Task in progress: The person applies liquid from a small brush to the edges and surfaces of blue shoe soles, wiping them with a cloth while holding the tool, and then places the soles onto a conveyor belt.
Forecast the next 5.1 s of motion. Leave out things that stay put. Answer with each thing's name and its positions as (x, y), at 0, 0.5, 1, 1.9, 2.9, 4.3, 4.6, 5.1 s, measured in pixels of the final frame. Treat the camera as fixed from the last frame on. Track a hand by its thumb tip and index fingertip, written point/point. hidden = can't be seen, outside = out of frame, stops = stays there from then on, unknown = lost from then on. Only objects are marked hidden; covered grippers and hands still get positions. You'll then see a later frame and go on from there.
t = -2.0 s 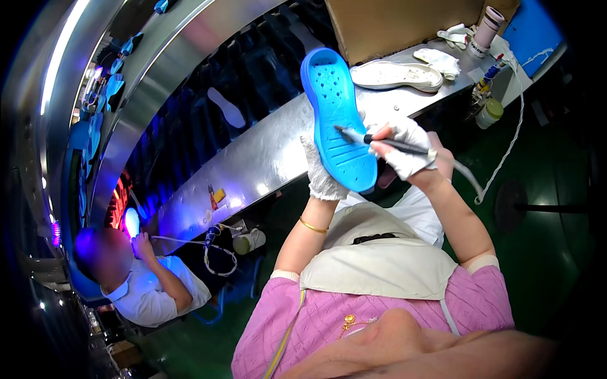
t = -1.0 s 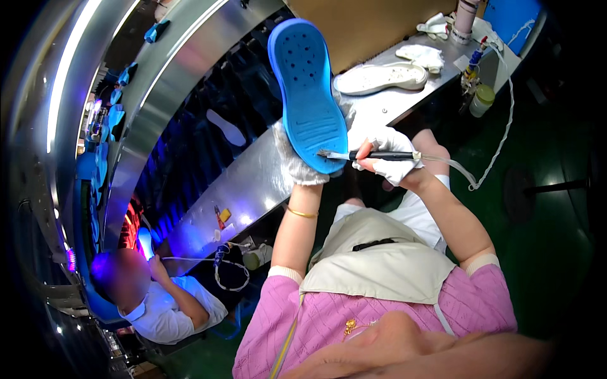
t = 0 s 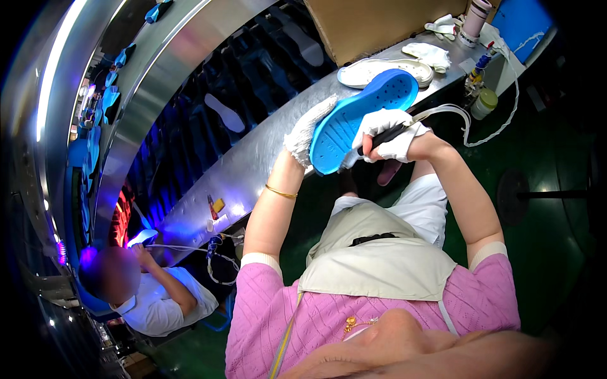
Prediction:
black-handled brush with feed tube: (379, 139) (382, 134) (371, 155) (414, 118) (384, 123) (350, 155) (353, 173) (377, 180)
blue shoe sole: (358, 116) (361, 110) (339, 114) outside outside hidden hidden hidden
blue shoe sole: (110, 100) (110, 100) (110, 100) (110, 100) (97, 132) (342, 174) (335, 177) (341, 166)
left hand: (329, 100)/(344, 104) (325, 100)/(350, 102) (304, 113)/(335, 110) outside (57, 180)/(70, 161) (288, 151)/(326, 130) (281, 146)/(330, 127) (306, 159)/(350, 151)
right hand: (368, 159)/(366, 153) (371, 147)/(370, 141) (365, 165)/(363, 159) (403, 127)/(408, 118) (372, 128)/(376, 122) (340, 164)/(340, 149) (343, 180)/(343, 170) (364, 186)/(367, 181)

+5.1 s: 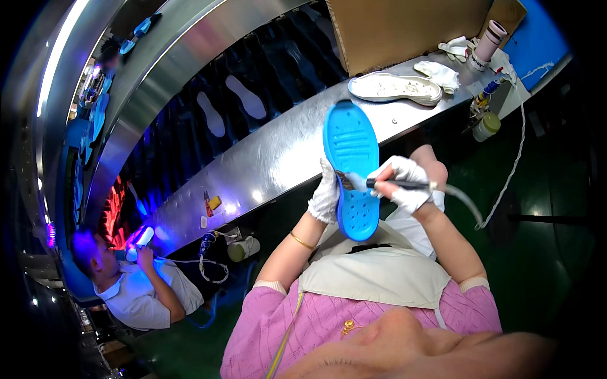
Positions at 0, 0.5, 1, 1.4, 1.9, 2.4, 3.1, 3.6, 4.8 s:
black-handled brush with feed tube: (389, 184) (364, 178) (373, 164) (380, 165) (376, 156) (394, 138) (379, 168) (369, 177) (371, 185)
blue shoe sole: (353, 169) (304, 120) (290, 110) (346, 110) (344, 120) (316, 98) (359, 166) (339, 151) (316, 105)
left hand: (321, 157)/(361, 156) (269, 135)/(315, 102) (247, 135)/(309, 85) (311, 109)/(354, 94) (341, 90)/(349, 102) (285, 82)/(316, 82) (329, 139)/(362, 134) (301, 130)/(341, 119) (279, 130)/(320, 104)
right hand: (375, 188)/(379, 183) (358, 182)/(359, 176) (366, 177)/(371, 167) (368, 180)/(369, 172) (369, 170)/(367, 166) (385, 154)/(389, 147) (369, 165)/(372, 156) (364, 182)/(363, 173) (359, 192)/(362, 185)

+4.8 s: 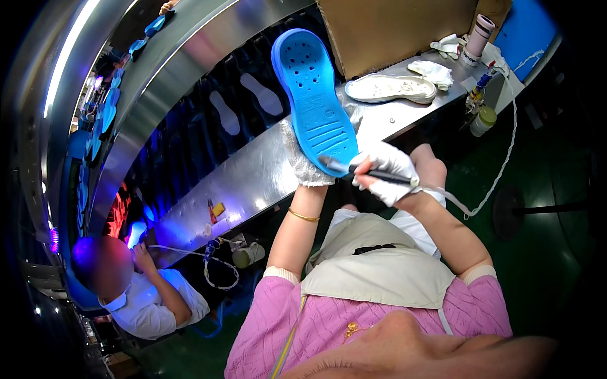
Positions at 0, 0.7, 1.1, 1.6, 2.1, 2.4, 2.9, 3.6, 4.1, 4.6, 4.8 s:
black-handled brush with feed tube: (370, 172) (376, 180) (369, 163) (381, 150) (412, 108) (395, 132) (397, 151) (350, 184) (413, 144) (414, 127) (393, 123)
blue shoe sole: (314, 102) (328, 95) (350, 106) (369, 124) (362, 125) (354, 126) (340, 125) (326, 118) (319, 98) outside outside
left hand: (280, 126)/(318, 102) (282, 100)/(334, 90) (316, 91)/(347, 99) (348, 102)/(363, 111) (334, 103)/(370, 118) (323, 113)/(360, 114) (309, 121)/(340, 118) (290, 134)/(326, 117) (264, 108)/(316, 91) (226, 17)/outside (137, 71)/(126, 60)
right hand: (359, 180)/(360, 173) (366, 190)/(367, 184) (362, 173)/(361, 166) (377, 166)/(378, 160) (399, 111)/(402, 109) (383, 138)/(387, 130) (390, 152)/(388, 149) (339, 184)/(342, 178) (386, 142)/(391, 138) (405, 128)/(411, 123) (382, 125)/(389, 120)

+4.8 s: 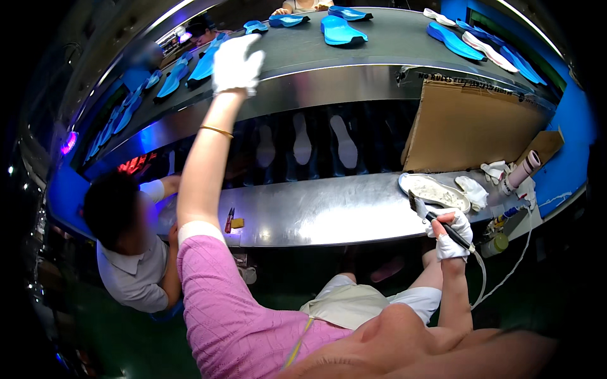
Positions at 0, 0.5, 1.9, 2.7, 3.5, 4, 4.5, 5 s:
black-handled brush with feed tube: (441, 225) (423, 230) (416, 234) (387, 264) (404, 248) (401, 248) (409, 244) (410, 242)
blue shoe sole: (204, 65) (216, 62) (388, 258) (369, 257) (372, 215) (363, 184) (383, 181) (406, 192)
left hand: (258, 56)/(254, 38) (224, 72)/(215, 67) (356, 223)/(392, 219) (349, 216)/(381, 218) (345, 207)/(392, 209) (323, 190)/(382, 175) (347, 189)/(397, 176) (401, 179)/(410, 184)
right hand: (433, 223)/(439, 221) (413, 232)/(418, 227) (403, 234)/(409, 227) (381, 262)/(388, 258) (397, 249)/(400, 245) (393, 252)/(398, 247) (398, 249)/(404, 241) (398, 249)/(400, 244)

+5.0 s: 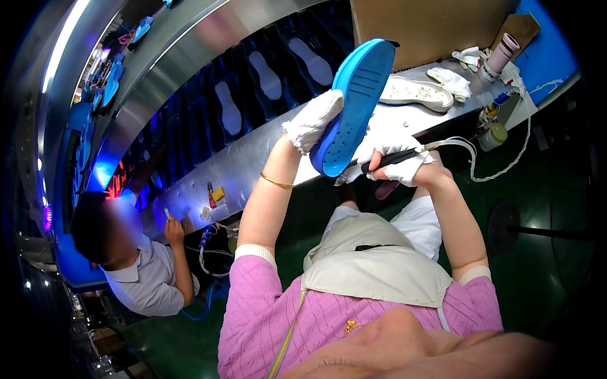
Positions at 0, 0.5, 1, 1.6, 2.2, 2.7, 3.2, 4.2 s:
black-handled brush with feed tube: (382, 162) (383, 145) (389, 142) (381, 149) (367, 172) (387, 145) (370, 165) (368, 175)
blue shoe sole: (353, 107) (347, 115) (321, 148) (353, 163) (334, 146) (339, 131) (334, 110) (319, 92)
left hand: (338, 95)/(361, 94) (351, 90)/(354, 97) (290, 112)/(328, 115) (315, 138)/(354, 130) (289, 127)/(329, 115) (288, 143)/(338, 124) (290, 135)/(340, 114) (274, 116)/(321, 93)
right hand: (371, 175)/(371, 168) (375, 158)/(373, 154) (379, 146)/(385, 141) (369, 158)/(371, 149) (356, 184)/(353, 172) (372, 148)/(374, 142) (362, 168)/(363, 162) (359, 184)/(359, 178)

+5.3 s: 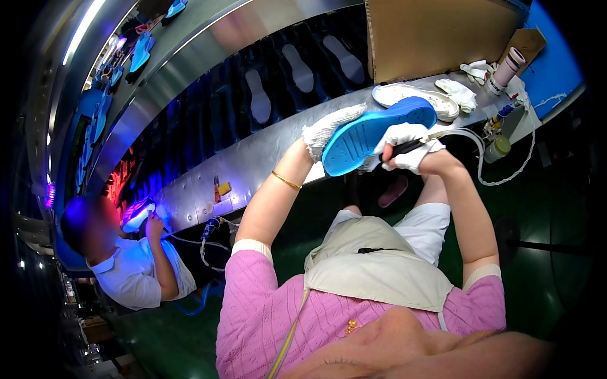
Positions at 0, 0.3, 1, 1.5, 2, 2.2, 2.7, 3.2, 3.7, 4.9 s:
black-handled brush with feed tube: (396, 151) (385, 152) (389, 144) (414, 100) (413, 116) (409, 123) (431, 125) (404, 129) (412, 141) (381, 146)
blue shoe sole: (376, 131) (369, 108) (352, 113) (358, 131) (350, 126) (343, 116) outside outside outside hidden
blue shoe sole: (140, 53) (140, 53) (140, 53) (140, 53) (140, 53) (140, 53) (140, 53) (133, 53) (99, 96) (348, 192)
left hand: (358, 105)/(371, 120) (332, 93)/(371, 102) (317, 118)/(350, 111) (324, 126)/(368, 123) (318, 132)/(352, 125) (312, 128)/(348, 114) outside (149, 63)/(144, 61) (147, 72)/(138, 69) (300, 157)/(342, 136)
right hand: (390, 166)/(390, 160) (376, 161)/(377, 153) (370, 149)/(372, 143) (400, 100)/(402, 96) (400, 125)/(399, 121) (401, 131)/(403, 125) (413, 133)/(421, 124) (395, 139)/(401, 132) (401, 148)/(406, 140) (368, 150)/(372, 143)

